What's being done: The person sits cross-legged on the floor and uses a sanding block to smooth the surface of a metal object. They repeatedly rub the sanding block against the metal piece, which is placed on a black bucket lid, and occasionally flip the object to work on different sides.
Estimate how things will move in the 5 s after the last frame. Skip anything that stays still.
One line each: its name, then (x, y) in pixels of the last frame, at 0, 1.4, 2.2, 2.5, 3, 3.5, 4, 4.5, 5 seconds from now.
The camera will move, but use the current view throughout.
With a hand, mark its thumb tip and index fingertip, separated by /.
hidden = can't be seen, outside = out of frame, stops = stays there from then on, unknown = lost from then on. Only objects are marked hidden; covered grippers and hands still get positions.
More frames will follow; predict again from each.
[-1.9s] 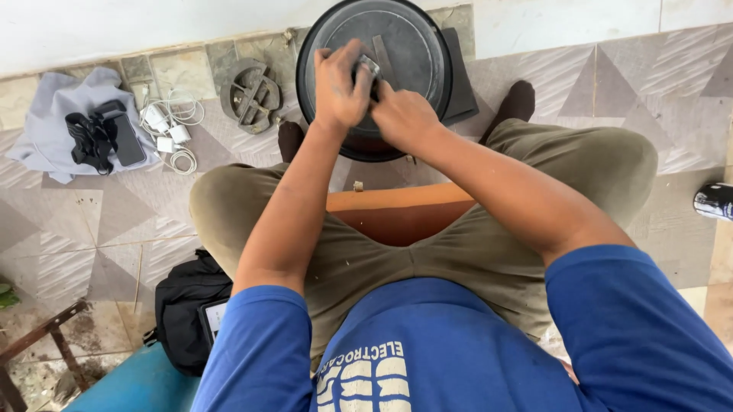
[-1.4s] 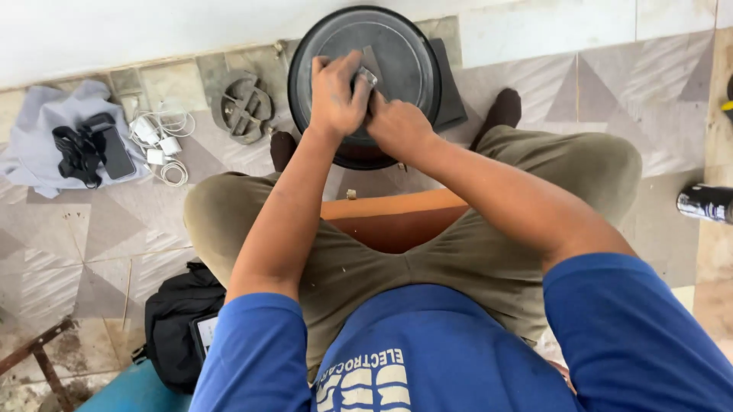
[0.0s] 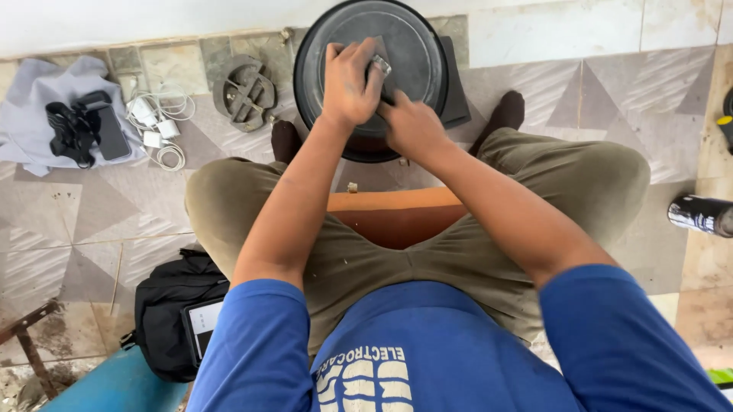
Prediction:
curved grey cast metal piece: (378, 65) (357, 54) (364, 55) (361, 56) (353, 70) (355, 65) (354, 70) (358, 76) (359, 75)
folded dark sandpaper block: hidden (419, 62) (359, 61) (412, 49) (424, 25) (402, 46) (391, 56) (385, 50) (385, 71)
flat metal file: (386, 82) (371, 100) stops
left hand: (375, 62)/(376, 71) (313, 41)/(303, 44) (346, 74)/(334, 65) (346, 85)/(336, 64) (312, 65)/(322, 76) (309, 46)/(297, 56) (369, 87)/(342, 40) (359, 41)/(352, 50) (352, 91)/(352, 27)
right hand: (393, 123)/(375, 108) (424, 87)/(424, 50) (375, 102)/(361, 52) (406, 92)/(406, 49) (420, 64)/(425, 13) (402, 76)/(421, 35) (397, 78)/(413, 48) (383, 75)/(393, 29) (388, 76)/(389, 59)

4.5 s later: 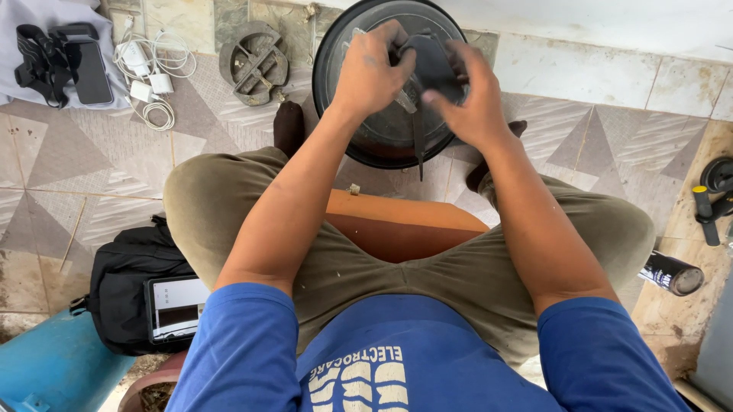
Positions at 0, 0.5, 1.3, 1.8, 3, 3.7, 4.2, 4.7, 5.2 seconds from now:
curved grey cast metal piece: (399, 89) (393, 84) (392, 90) (399, 91) (470, 26) (486, 52) (496, 91) (491, 96) (464, 75)
folded dark sandpaper block: (433, 69) (425, 89) (403, 88) (418, 101) (546, 62) (588, 49) (579, 50) (558, 66) (534, 65)
left hand: (409, 53)/(400, 62) (381, 97)/(399, 33) (382, 71)/(391, 60) (382, 80)/(390, 57) (436, 73)/(411, 49) (452, 72)/(423, 55) (477, 104)/(433, 74) (473, 104)/(433, 76) (464, 76)/(435, 36)
right hand: (424, 94)/(446, 49) (428, 95)/(430, 76) (419, 92)/(409, 83) (444, 109)/(425, 98) (563, 64)/(533, 40) (606, 53)/(579, 22) (598, 66)/(576, 24) (577, 89)/(546, 45) (515, 104)/(529, 38)

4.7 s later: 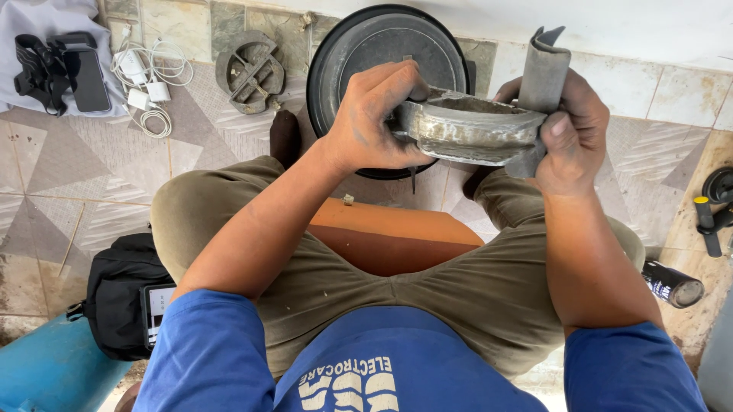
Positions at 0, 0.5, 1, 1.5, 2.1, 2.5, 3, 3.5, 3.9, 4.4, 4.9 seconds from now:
curved grey cast metal piece: (470, 128) (444, 105) (443, 75) (418, 59) (395, 45) (388, 37) (385, 41) (412, 70) (405, 48) (383, 40) (395, 41)
folded dark sandpaper block: (538, 97) (514, 98) (495, 101) (450, 112) (432, 109) (422, 88) (410, 88) (413, 96) (416, 88) (399, 81) (406, 81)
left hand: (451, 136)/(412, 107) (442, 109)/(414, 67) (435, 75)/(401, 62) (382, 15)/(441, 37) (348, 2)/(422, 37) (369, 17)/(428, 18) outside/(379, 10) (364, 15)/(426, 69) (380, 34)/(395, 22) (353, 5)/(412, 44) (351, 1)/(403, 31)
right hand: (555, 123)/(528, 75) (495, 135)/(509, 69) (454, 126)/(501, 65) (430, 127)/(449, 92) (423, 125)/(455, 78) (428, 101)/(429, 92) (413, 128)/(428, 85) (418, 136)/(413, 103) (420, 135)/(421, 104) (406, 138)/(401, 103) (409, 139)/(400, 103)

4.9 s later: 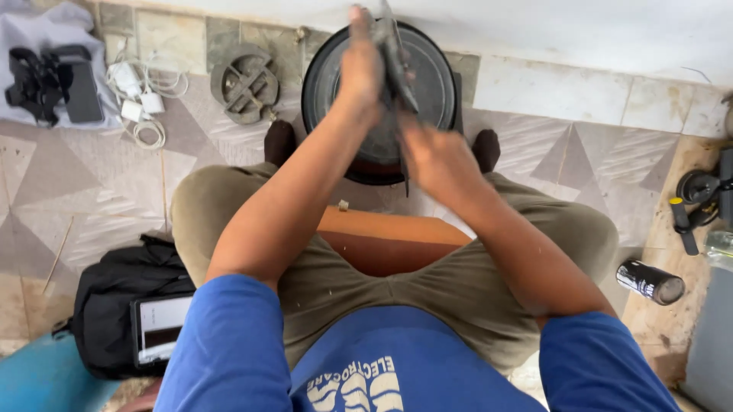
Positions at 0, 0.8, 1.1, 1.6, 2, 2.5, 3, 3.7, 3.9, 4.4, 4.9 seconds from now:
curved grey cast metal piece: (391, 55) (378, 75) (379, 60) (410, 66) (395, 28) (388, 23) (402, 29) (441, 69) (437, 61) (444, 52) (437, 35)
folded dark sandpaper block: (401, 92) (392, 99) (397, 106) (418, 82) (408, 80) (413, 70) (431, 72) (480, 75) (472, 82) (481, 79) (465, 67)
left hand: (351, 19)/(398, 47) (326, 18)/(386, 56) (335, 21)/(398, 63) (388, 53)/(422, 95) (374, 33)/(403, 41) (397, 47)/(395, 33) (400, 59)/(418, 32) (464, 122)/(449, 99) (462, 129)/(444, 108) (466, 127)/(444, 110) (438, 81)/(440, 62)
right hand: (404, 146)/(396, 112) (407, 142)/(398, 113) (405, 160)/(401, 126) (414, 140)/(408, 95) (408, 148)/(404, 103) (417, 138)/(408, 92) (417, 104)/(431, 87) (480, 56)/(481, 35) (470, 65)/(472, 40) (494, 16)/(488, 19) (463, 93)/(489, 47)

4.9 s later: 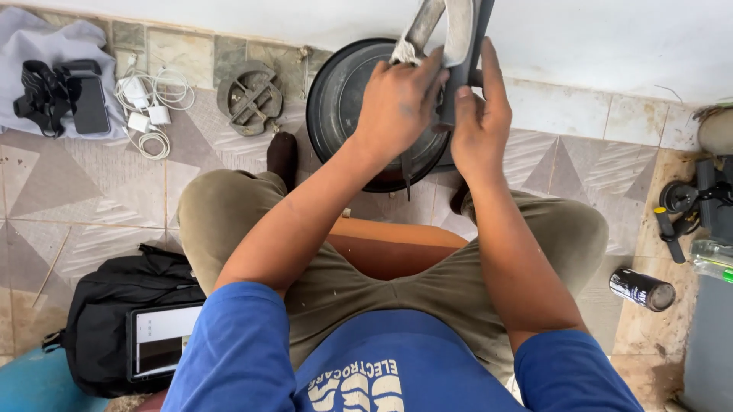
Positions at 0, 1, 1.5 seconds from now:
curved grey cast metal piece: (441, 34) (423, 93) (426, 90)
folded dark sandpaper block: (467, 63) (447, 96) (450, 95)
left hand: (442, 76)/(443, 59) (408, 55)/(409, 82) (409, 54)/(414, 69)
right hand: (466, 86)/(489, 44) (436, 139)/(432, 93) (435, 140)/(427, 108)

